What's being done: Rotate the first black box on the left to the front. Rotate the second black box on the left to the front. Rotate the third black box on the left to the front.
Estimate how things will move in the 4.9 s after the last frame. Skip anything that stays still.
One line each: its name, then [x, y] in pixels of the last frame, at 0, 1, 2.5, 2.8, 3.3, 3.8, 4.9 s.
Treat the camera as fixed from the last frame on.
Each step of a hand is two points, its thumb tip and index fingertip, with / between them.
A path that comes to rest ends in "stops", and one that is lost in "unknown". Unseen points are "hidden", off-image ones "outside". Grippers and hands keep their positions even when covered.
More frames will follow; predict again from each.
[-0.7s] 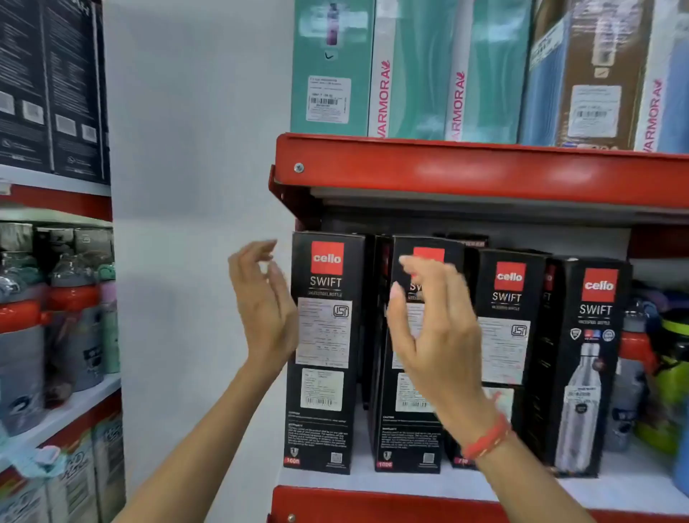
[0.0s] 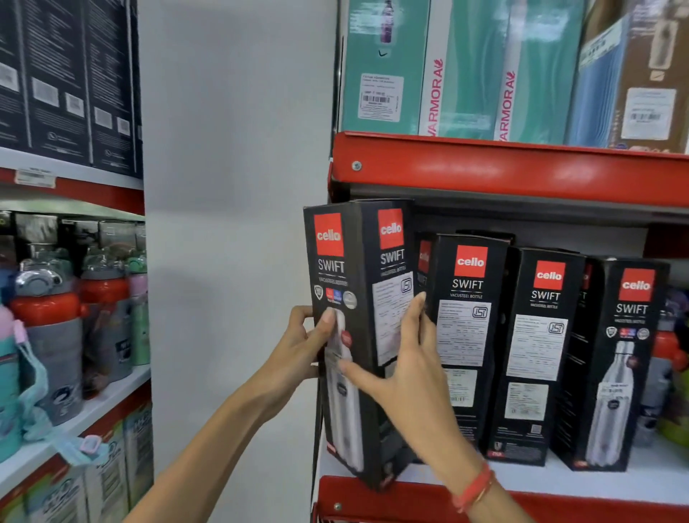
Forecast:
black Cello Swift bottle box: [535, 356] [535, 356] [535, 356] [535, 356] [563, 355] [554, 345] [533, 347]
left hand: [331, 310]/[330, 317] [341, 334]/[316, 305] [451, 352]/[417, 303] [446, 341]/[432, 310] [556, 363]/[515, 320] [581, 373]/[528, 304] [365, 355]/[332, 323]
right hand: [333, 360]/[420, 283] [409, 327]/[476, 293] [474, 339]/[498, 293] [490, 349]/[557, 310] [576, 368]/[640, 291] [575, 359]/[605, 278] [411, 366]/[424, 323]

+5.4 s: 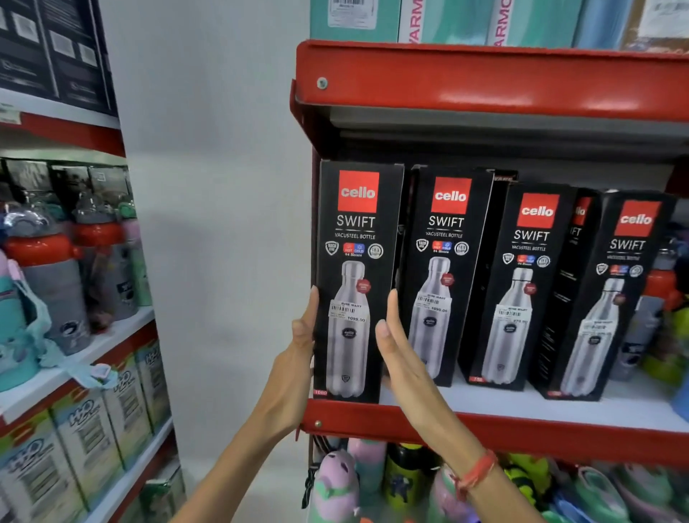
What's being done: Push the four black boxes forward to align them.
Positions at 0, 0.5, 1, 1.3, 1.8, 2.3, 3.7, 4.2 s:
black Cello Swift bottle box: [439, 276] [439, 276] [439, 276] [447, 282] [454, 289] stops
black Cello Swift bottle box: [603, 295] [603, 295] [603, 295] [603, 295] [603, 295] [603, 295] [611, 303] [629, 313]
left hand: [298, 325]/[318, 280] [324, 342]/[328, 296] [454, 332]/[407, 309] [440, 348]/[409, 330] [443, 362]/[409, 345] [536, 335]/[484, 330] [667, 366]/[591, 344] outside/[617, 368]
right hand: [379, 324]/[392, 284] [393, 342]/[403, 294] [473, 328]/[473, 310] [490, 341]/[471, 329] [515, 369]/[482, 343] [544, 342]/[540, 332] [671, 360]/[650, 328] outside/[672, 351]

